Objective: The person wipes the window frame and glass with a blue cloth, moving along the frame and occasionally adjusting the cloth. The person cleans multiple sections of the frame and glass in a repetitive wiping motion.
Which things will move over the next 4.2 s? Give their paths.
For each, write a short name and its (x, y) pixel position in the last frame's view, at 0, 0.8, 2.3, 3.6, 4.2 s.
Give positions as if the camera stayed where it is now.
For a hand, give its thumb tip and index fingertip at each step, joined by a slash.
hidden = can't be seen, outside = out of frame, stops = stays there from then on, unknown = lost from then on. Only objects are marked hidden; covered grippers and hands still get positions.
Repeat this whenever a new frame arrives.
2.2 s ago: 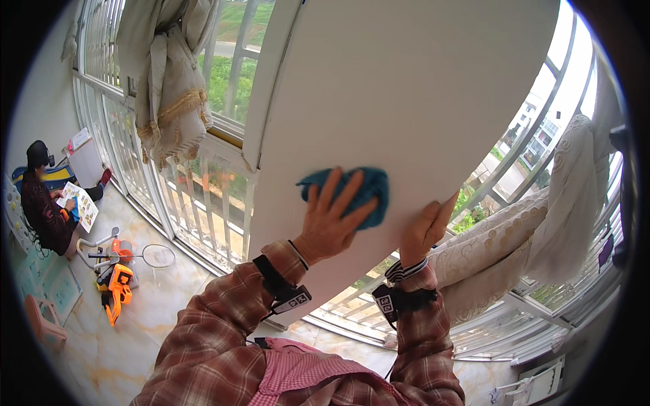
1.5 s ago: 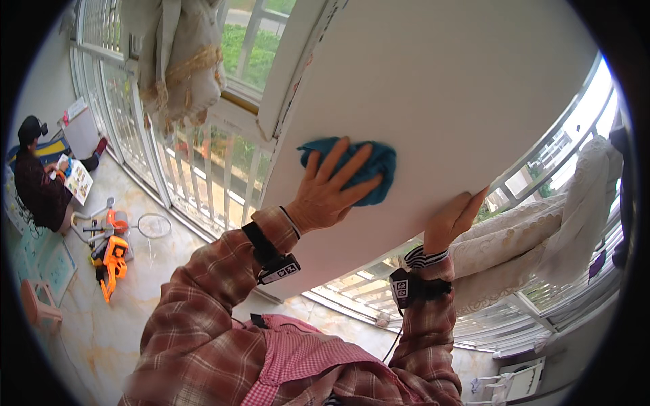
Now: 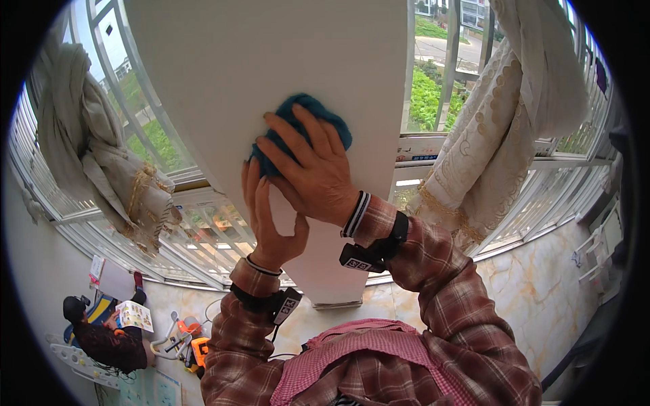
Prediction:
blue cloth: (302, 132) (379, 108) (358, 127) (238, 145) (275, 215)
left hand: (302, 204)/(268, 171) (361, 161)/(339, 120) (375, 173)/(388, 152) (245, 179)/(239, 152) (277, 237)/(273, 215)
right hand: (283, 172)/(267, 143) (388, 107)/(389, 86) (411, 137)/(407, 106) (409, 127)/(406, 99) (404, 125)/(407, 95)

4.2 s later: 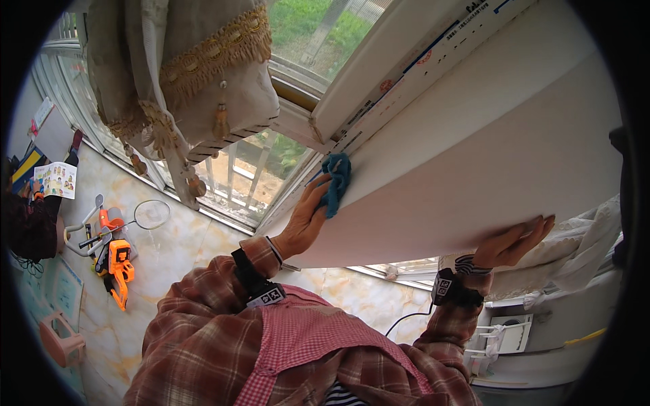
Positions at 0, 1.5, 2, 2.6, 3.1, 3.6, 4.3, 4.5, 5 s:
blue cloth: (336, 183) (303, 220) (275, 204) hidden hidden (220, 88) (202, 84) (287, 125) (316, 145)
left hand: (323, 208)/(334, 181) (301, 237)/(299, 209) (279, 237)/(274, 196) (147, 104)/(142, 66) (156, 89)/(160, 46) (162, 91)/(163, 53) (147, 77)/(154, 56) stops
right hand: (526, 227)/(542, 214) (392, 265)/(406, 250) (282, 224)/(283, 199) (313, 141)/(330, 125) (253, 139)/(250, 120) (224, 119)/(216, 105) (205, 109)/(196, 90) (280, 137)/(295, 123) (308, 153)/(336, 159)

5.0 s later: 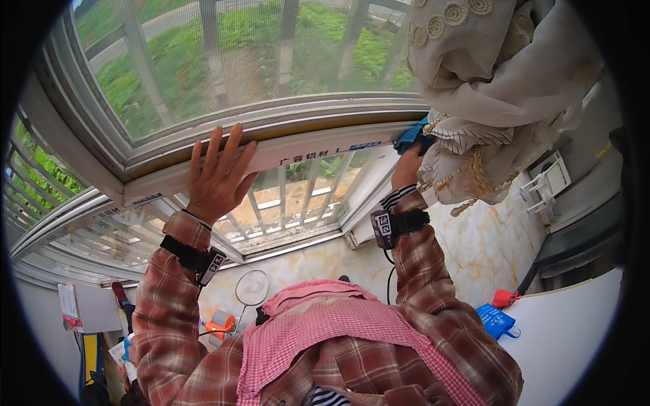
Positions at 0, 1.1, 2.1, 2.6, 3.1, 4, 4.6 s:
blue cloth: (413, 135) (243, 183) (139, 177) (133, 178) (105, 184) (108, 196) (90, 204)
left hand: (253, 171)/(251, 143) (250, 203)/(244, 177) (156, 180)/(129, 168) (151, 182)/(134, 161) (112, 189)/(91, 179) (116, 196)/(108, 175) (105, 204)/(104, 186)
right hand: (414, 143)/(431, 137) (282, 197)/(259, 176) (299, 141)/(287, 140) (284, 150)/(269, 150) (281, 153)/(270, 152) (282, 144)/(271, 147) (282, 139)/(269, 143)

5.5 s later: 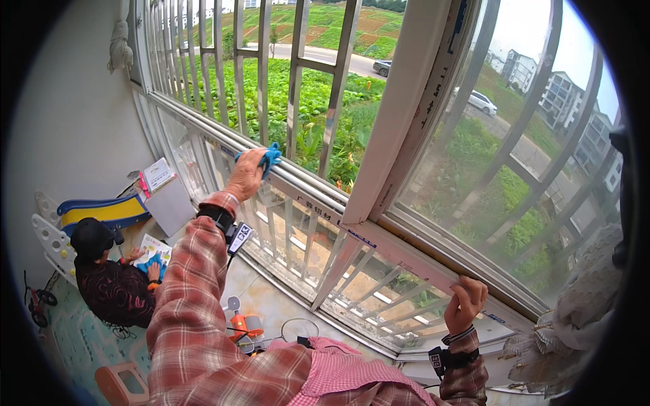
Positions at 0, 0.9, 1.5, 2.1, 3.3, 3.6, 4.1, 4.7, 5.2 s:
blue cloth: (263, 157) (274, 164) (334, 210) (237, 148) (336, 221) (389, 231) (459, 279) (489, 299) (523, 333)
left hand: (258, 167)/(268, 151) (279, 172)/(284, 161) (338, 228)/(347, 214) (243, 161)/(230, 148) (333, 235)/(341, 219) (389, 255)/(411, 253) (434, 303)/(470, 282) (417, 269)/(440, 260) (424, 269)/(444, 262)
right hand: (459, 291)/(453, 288) (459, 295)/(454, 291) (461, 298)/(456, 293) (460, 299)/(455, 294) (457, 295)/(452, 290) (451, 290)/(448, 288) (439, 303)/(464, 287) (474, 304)/(492, 295) (528, 334)/(532, 334)

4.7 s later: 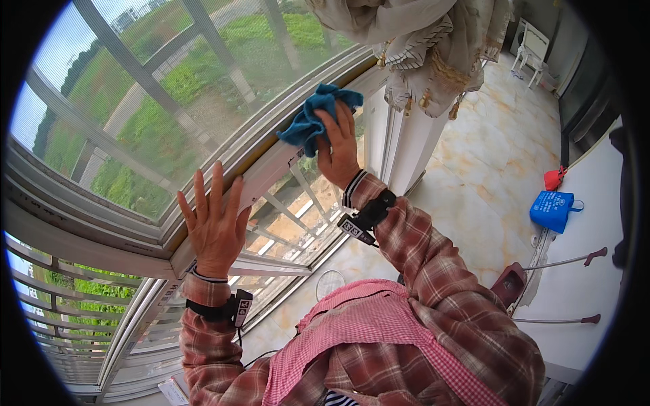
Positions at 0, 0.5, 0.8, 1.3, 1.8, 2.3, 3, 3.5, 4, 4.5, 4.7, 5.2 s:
blue cloth: (318, 117) (396, 73) (353, 111) (302, 159) (289, 172) (335, 134) (397, 83) (312, 161) (231, 251) (260, 260) (248, 277) (215, 268)
left hand: (245, 205)/(239, 178) (245, 199)/(243, 175) (243, 198)/(244, 173) (201, 243)/(205, 232) (204, 243)/(198, 230) (195, 251)/(189, 241) (200, 255)/(195, 244) (233, 266)/(228, 254) (248, 272)/(244, 256) (254, 267)/(258, 253) (248, 282)/(238, 272) (221, 266)/(203, 266)
right hand: (318, 136)/(313, 112) (399, 68)/(403, 62) (349, 111)/(355, 100) (301, 156)/(297, 152) (279, 169)/(280, 157) (334, 127)/(328, 113) (380, 76)/(391, 71) (299, 161)/(302, 148) (230, 242)/(223, 239) (275, 266)/(250, 260) (265, 271)/(236, 268) (230, 180)/(212, 187)

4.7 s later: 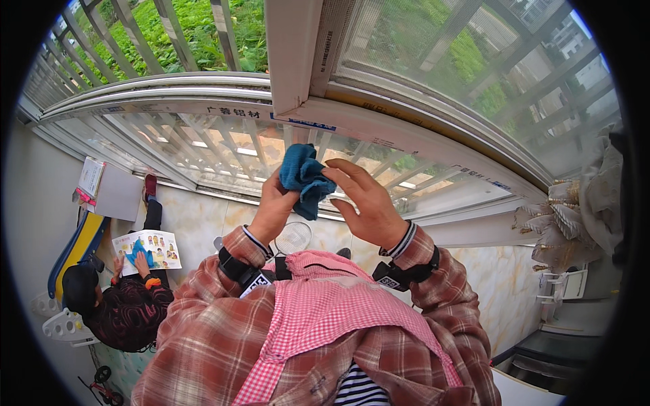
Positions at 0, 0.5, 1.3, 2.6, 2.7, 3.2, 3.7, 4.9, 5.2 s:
blue cloth: (305, 179) (285, 138) (298, 169) (180, 130) (159, 130) (253, 135) (335, 189) (447, 163) (382, 148)
left hand: (302, 183)/(300, 165) (292, 143)/(278, 124) (296, 177)/(293, 157) (191, 120)/(181, 114) (166, 118)/(160, 116) (260, 129)/(249, 114) (331, 195)/(338, 167) (344, 148)/(358, 127) (349, 145)/(359, 121)
right hand: (341, 198)/(332, 170) (434, 125)/(426, 112) (419, 135)/(410, 132) (417, 139)/(407, 134) (415, 139)/(406, 133) (398, 133)/(396, 126) (335, 192)/(334, 173) (449, 161)/(457, 159) (393, 150)/(413, 134)

